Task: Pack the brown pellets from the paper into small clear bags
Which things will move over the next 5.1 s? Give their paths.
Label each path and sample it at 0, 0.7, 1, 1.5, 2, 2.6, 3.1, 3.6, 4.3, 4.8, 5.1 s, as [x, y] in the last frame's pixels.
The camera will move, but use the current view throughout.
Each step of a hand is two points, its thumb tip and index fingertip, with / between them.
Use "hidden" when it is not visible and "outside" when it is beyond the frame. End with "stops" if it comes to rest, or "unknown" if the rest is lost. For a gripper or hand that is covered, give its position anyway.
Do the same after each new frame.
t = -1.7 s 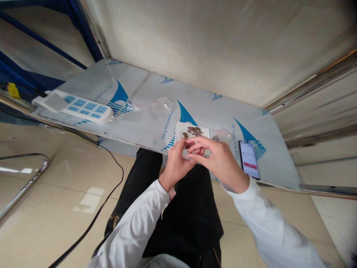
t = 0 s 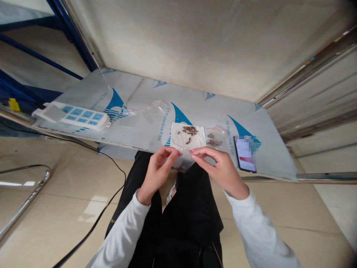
small clear zip bag: [184, 159] [185, 160] [185, 163] [188, 166] [188, 166] [192, 165] [190, 168] [219, 136] [215, 135] stops
small clear zip bag: [128, 112] [128, 112] [128, 112] [128, 112] [128, 112] [128, 112] [128, 112] [128, 112] [174, 162] [172, 164] [181, 168]
left hand: [177, 156]/[179, 154] [181, 152]/[179, 154] [182, 155]/[181, 156] [186, 158]/[185, 161] [190, 163]/[188, 163] [188, 160]/[187, 162] [188, 160]/[192, 165] [137, 123]/[134, 121] [171, 169]/[176, 162] [180, 171]/[180, 172] [184, 187]/[183, 164]
right hand: [194, 157]/[192, 156] [189, 158]/[187, 155] [188, 159]/[188, 158] [192, 159]/[192, 161] [195, 164]/[195, 165] [196, 163]/[195, 161] [194, 163]/[191, 163] [225, 130]/[233, 128] [181, 155]/[179, 153] [184, 173]/[178, 171] [188, 171]/[184, 175]

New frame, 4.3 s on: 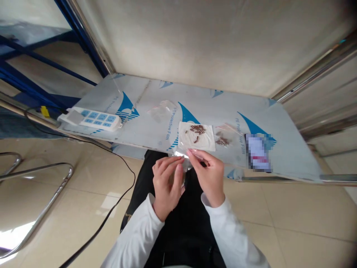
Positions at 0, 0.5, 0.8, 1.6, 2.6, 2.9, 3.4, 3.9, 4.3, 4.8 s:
small clear zip bag: [181, 160] [180, 162] [189, 165] [178, 170] [186, 162] [181, 162] [178, 165] [177, 165] [180, 165] [179, 161]
left hand: [179, 167]/[184, 160] [187, 168]/[187, 170] [192, 183]/[190, 162] [187, 171]/[185, 164] [191, 163]/[193, 154] [189, 160]/[185, 153] [186, 163]/[183, 156] [185, 162]/[182, 155] [187, 165]/[186, 156] [190, 172]/[180, 142]
right hand: [188, 153]/[186, 151] [191, 170]/[186, 168] [195, 169]/[192, 173] [195, 140]/[193, 140] [185, 164]/[182, 162] [203, 136]/[201, 132] [201, 132]/[199, 130] [201, 134]/[199, 131] [184, 165]/[177, 162] [190, 157]/[187, 156]

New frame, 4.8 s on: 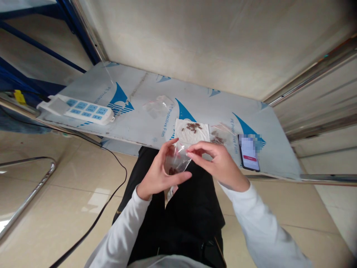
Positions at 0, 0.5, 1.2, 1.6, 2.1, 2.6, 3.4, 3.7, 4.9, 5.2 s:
small clear zip bag: [177, 160] [181, 165] [182, 151] [184, 156] [185, 158] [189, 167] [196, 171] [194, 173] [197, 171] [203, 173]
left hand: [188, 172]/[179, 141] [178, 152]/[179, 154] [175, 153]/[176, 152] [177, 156]/[180, 154] [177, 158]/[176, 157] [185, 164]/[184, 163] [192, 167]/[190, 168] [194, 169]/[191, 170] [187, 176]/[189, 177] [189, 178]/[189, 178]
right hand: [189, 156]/[186, 155] [193, 159]/[188, 155] [199, 129]/[198, 127] [193, 155]/[186, 154] [195, 164]/[191, 157] [192, 166]/[191, 167] [198, 169]/[200, 172] [197, 169]/[195, 170] [203, 168]/[201, 168] [198, 178]/[199, 169]

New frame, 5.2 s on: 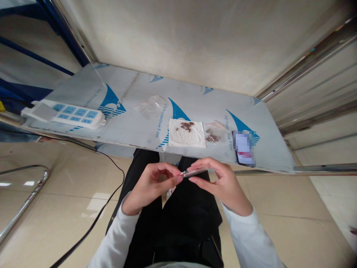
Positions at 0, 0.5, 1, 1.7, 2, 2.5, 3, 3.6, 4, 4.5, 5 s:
small clear zip bag: [194, 173] [187, 178] [195, 170] [189, 175] [192, 176] [213, 134] [208, 121] stops
small clear zip bag: [154, 104] [154, 104] [154, 104] [154, 104] [154, 104] [154, 104] [154, 104] [154, 104] [154, 104] [154, 107] [158, 155]
left hand: [182, 179]/[182, 179] [185, 185]/[180, 185] [170, 171]/[167, 176] [184, 173]/[184, 174] [185, 170]/[185, 168] [183, 162]/[183, 162] [161, 159]/[164, 159] [144, 159]/[149, 159] [147, 159]/[152, 159] [141, 151]/[145, 150] [153, 150]/[160, 153]
right hand: [191, 179]/[192, 169] [190, 179]/[184, 180] [197, 170]/[194, 176] [191, 176]/[188, 175] [195, 167]/[191, 171] [217, 130]/[215, 130] [214, 113]/[214, 108] [147, 114]/[149, 114] [152, 110]/[155, 111] [158, 109]/[157, 111] [175, 161]/[163, 154]

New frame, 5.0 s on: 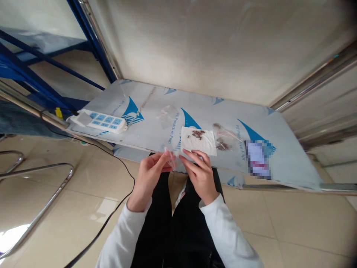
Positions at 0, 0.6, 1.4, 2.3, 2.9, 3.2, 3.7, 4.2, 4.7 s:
small clear zip bag: [173, 159] [186, 172] [183, 175] [190, 162] [183, 162] stops
brown pellets: [198, 134] [198, 134] [198, 134] [198, 134] [198, 134] [198, 134] [198, 133] [198, 132] [201, 124]
left hand: [171, 153]/[175, 156] [188, 179]/[184, 180] [195, 176]/[190, 170] [201, 163]/[197, 155] [192, 160]/[186, 153] stops
right hand: [189, 165]/[179, 157] [196, 171]/[191, 171] [204, 133]/[200, 131] [191, 160]/[188, 157] [201, 134]/[199, 132] [200, 134]/[198, 133] [198, 132]/[197, 132] [198, 132]/[198, 132] [198, 127]/[198, 128]

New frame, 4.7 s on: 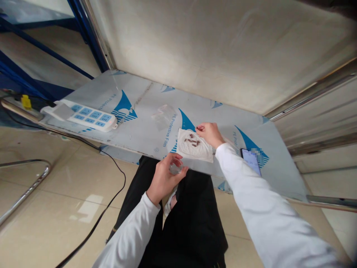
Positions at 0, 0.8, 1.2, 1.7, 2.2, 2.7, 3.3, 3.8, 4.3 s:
small clear zip bag: [176, 168] [183, 173] [187, 184] [195, 177] [196, 185] [200, 192] [197, 191] [228, 147] [226, 148]
brown pellets: [200, 129] [190, 161] [181, 192] hidden hidden hidden hidden hidden hidden
left hand: [186, 168]/[181, 160] [193, 172]/[190, 162] [190, 175]/[187, 160] [189, 172]/[188, 171] [194, 180]/[192, 180] [200, 184]/[197, 186] [193, 179]/[193, 186] [167, 130]/[162, 126] [157, 131]/[158, 128]
right hand: [196, 132]/[195, 133] [185, 170]/[181, 170] [195, 174]/[191, 174] [198, 170]/[196, 172] [199, 183]/[198, 183] [203, 185]/[200, 190] [204, 184]/[200, 184] [237, 142]/[238, 139] [229, 147]/[230, 140]

